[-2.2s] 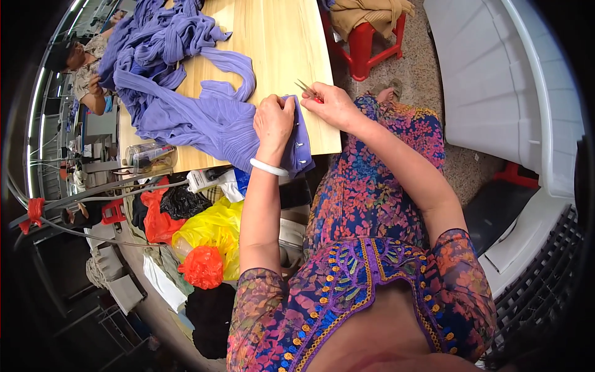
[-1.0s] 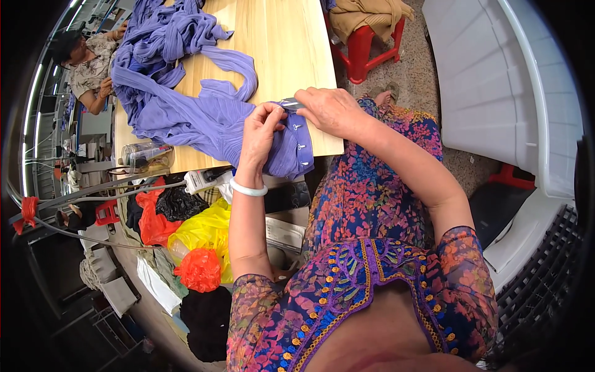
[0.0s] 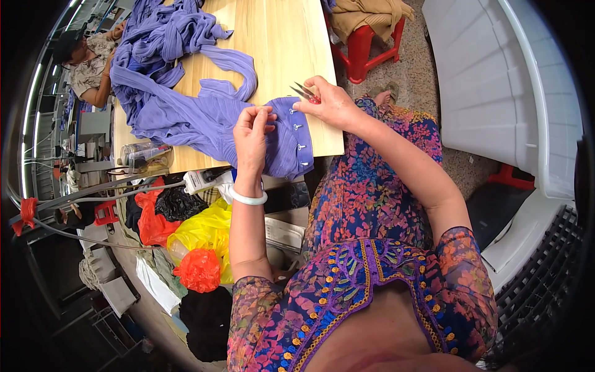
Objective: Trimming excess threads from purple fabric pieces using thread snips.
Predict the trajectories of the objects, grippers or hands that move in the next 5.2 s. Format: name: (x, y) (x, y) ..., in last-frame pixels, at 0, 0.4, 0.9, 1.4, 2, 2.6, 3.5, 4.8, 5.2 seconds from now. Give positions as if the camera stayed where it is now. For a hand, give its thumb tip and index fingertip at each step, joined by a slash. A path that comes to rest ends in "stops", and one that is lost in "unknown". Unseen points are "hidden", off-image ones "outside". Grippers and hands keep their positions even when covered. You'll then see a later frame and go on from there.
red-handled thread snips: (308, 94) (303, 88) (295, 92) (293, 111) (283, 99) (303, 66) (327, 78) (321, 94) (313, 98)
purple pleated garment with hooks: (218, 126) (217, 125) (216, 126) (209, 122) (202, 122) (224, 122) stops
left hand: (263, 110)/(267, 110) (265, 108)/(264, 102) (265, 117)/(262, 105) (241, 134)/(237, 129) (232, 139)/(227, 133) (297, 133)/(294, 122) (293, 106)/(285, 105) (295, 97)/(289, 98) (283, 100)/(283, 105)
right hand: (297, 104)/(308, 84) (293, 106)/(297, 91) (288, 111)/(283, 96) (286, 128)/(282, 117) (274, 112)/(274, 108) (309, 70)/(298, 61) (320, 83)/(331, 70) (316, 101)/(324, 92) (316, 109)/(318, 96)

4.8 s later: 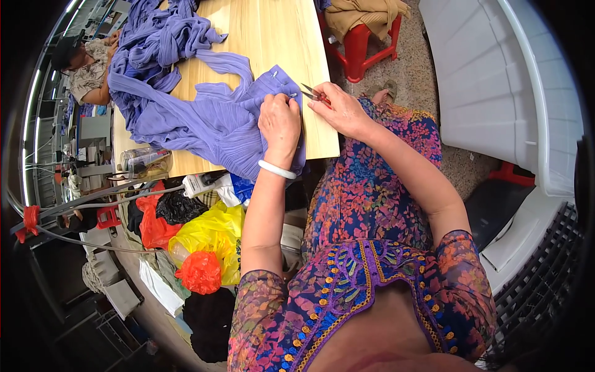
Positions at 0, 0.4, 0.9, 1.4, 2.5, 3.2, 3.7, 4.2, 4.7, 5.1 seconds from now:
red-handled thread snips: (316, 96) (308, 100) (292, 104) (289, 103) (286, 103) (319, 85) (319, 89) (312, 99) (312, 90) (312, 93)
left hand: (291, 100)/(285, 101) (279, 103)/(279, 108) (278, 104)/(281, 109) (279, 105)/(281, 109) (278, 107)/(280, 109) (265, 111)/(269, 110) (298, 124)/(290, 111) (290, 118)/(285, 116) (304, 134)/(296, 118) (307, 150)/(301, 139)
right hand: (311, 104)/(319, 94) (311, 112)/(314, 98) (306, 109)/(306, 102) (309, 107)/(303, 102) (305, 108)/(297, 101) (317, 93)/(319, 80) (313, 97)/(320, 83) (309, 107)/(312, 94) (313, 98)/(315, 94) (309, 100)/(312, 94)

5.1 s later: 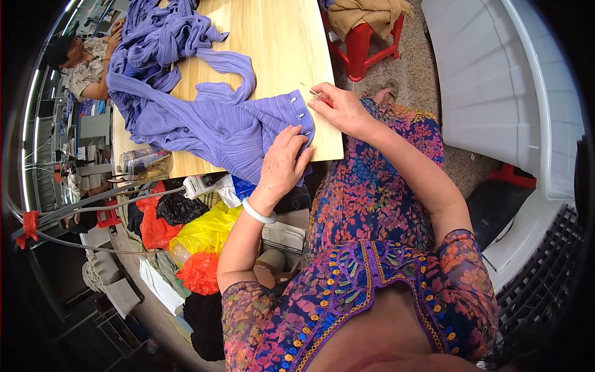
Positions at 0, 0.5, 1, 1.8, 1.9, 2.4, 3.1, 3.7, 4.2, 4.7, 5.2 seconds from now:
red-handled thread snips: (314, 93) (304, 92) (305, 94) (300, 103) (300, 105) (292, 107) (292, 106) (323, 92) (333, 87) (324, 92) (309, 106)
left hand: (309, 151)/(303, 139) (293, 137)/(291, 134) (290, 115)/(288, 115) (279, 111)/(281, 111) (278, 110)/(280, 110) (278, 108)/(282, 107) (282, 109)/(284, 110) (246, 108)/(251, 108) (291, 121)/(290, 109) (283, 116)/(282, 107) (280, 111)/(277, 110)
right hand: (312, 101)/(315, 94) (301, 111)/(299, 95) (301, 112)/(296, 99) (302, 111)/(308, 91) (302, 113)/(307, 93) (302, 119)/(304, 104) (302, 116)/(305, 105) (322, 98)/(329, 91) (327, 95)/(336, 83) (320, 101)/(327, 89) (310, 114)/(314, 100)

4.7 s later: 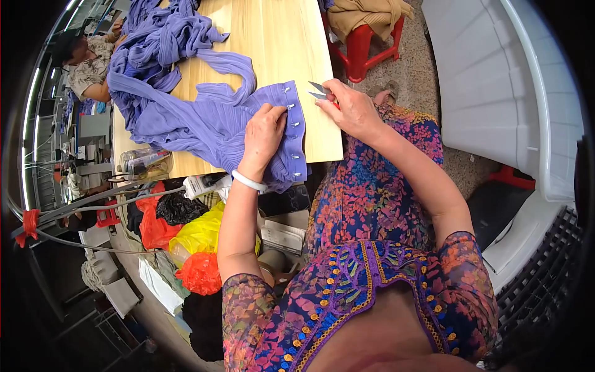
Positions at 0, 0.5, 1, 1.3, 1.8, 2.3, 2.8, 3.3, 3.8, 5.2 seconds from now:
red-handled thread snips: (324, 93) (309, 107) (292, 112) (291, 111) (289, 110) (336, 83) (301, 89) (280, 81) (314, 77) (331, 90)
purple pleated garment with hooks: (221, 128) (222, 129) (221, 129) (221, 129) (221, 128) (224, 129) (227, 130) (226, 132) (221, 134) (237, 138)
left hand: (284, 116)/(283, 108) (280, 112)/(278, 110) (277, 111)/(276, 113) (278, 111)/(276, 112) (277, 113)/(275, 113) (295, 138)/(294, 137) (317, 160)/(298, 141) (303, 175)/(289, 166) (296, 166)/(290, 157) (344, 114)/(313, 92)
right hand: (321, 102)/(328, 90) (311, 115)/(315, 101) (299, 121)/(304, 109) (298, 120)/(303, 109) (298, 118)/(303, 109) (329, 91)/(337, 80) (306, 95)/(302, 80) (286, 89)/(291, 82) (321, 84)/(325, 78) (325, 102)/(331, 93)

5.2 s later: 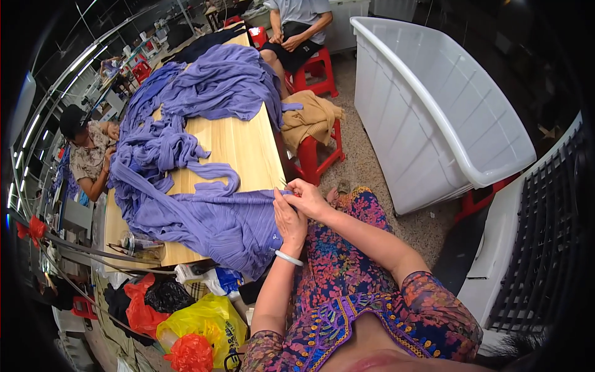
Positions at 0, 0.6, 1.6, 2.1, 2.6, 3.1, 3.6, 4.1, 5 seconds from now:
red-handled thread snips: (287, 187) (290, 180) (286, 204) (283, 206) (282, 202) (274, 192) (271, 191) (272, 207) (271, 210)
purple pleated garment with hooks: (223, 223) (223, 218) (210, 215) (206, 213) (205, 211) (214, 211) (218, 211) (212, 212) (213, 213)
left hand: (299, 203)/(274, 189) (287, 210)/(274, 195) (241, 220)/(248, 219) (240, 219)/(246, 213) (237, 207)/(247, 208) (247, 202)/(251, 202) (264, 214)/(249, 209) (250, 209)/(239, 204) (251, 209)/(243, 206)
right hand: (284, 196)/(287, 190) (287, 191)/(287, 187) (287, 208)/(288, 209) (285, 213)/(283, 210) (282, 211)/(281, 203) (264, 202)/(260, 194) (263, 202)/(261, 194) (273, 216)/(273, 201) (273, 216)/(272, 206)

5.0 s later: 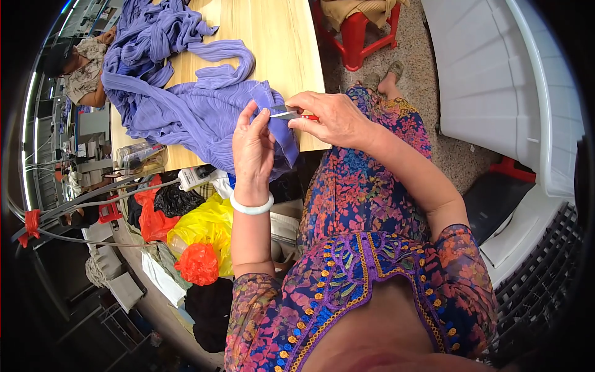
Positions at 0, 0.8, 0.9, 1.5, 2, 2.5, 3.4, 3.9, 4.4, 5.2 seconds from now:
red-handled thread snips: (292, 113) (292, 114) (292, 114) (293, 114) (292, 108) (289, 91) (296, 117) stops
left hand: (265, 109)/(255, 100) (267, 112)/(265, 106) (267, 112)/(265, 106) (267, 112)/(266, 105) (273, 112)/(269, 102) (281, 128)/(278, 122) (258, 122)/(258, 118) (256, 122)/(256, 118) (259, 122)/(258, 119) (264, 123)/(263, 120)
right hand: (294, 123)/(294, 107) (296, 123)/(294, 106) (297, 123)/(295, 106) (296, 123)/(294, 106) (286, 120)/(289, 95) (280, 107)/(281, 89) (298, 128)/(298, 108) stops

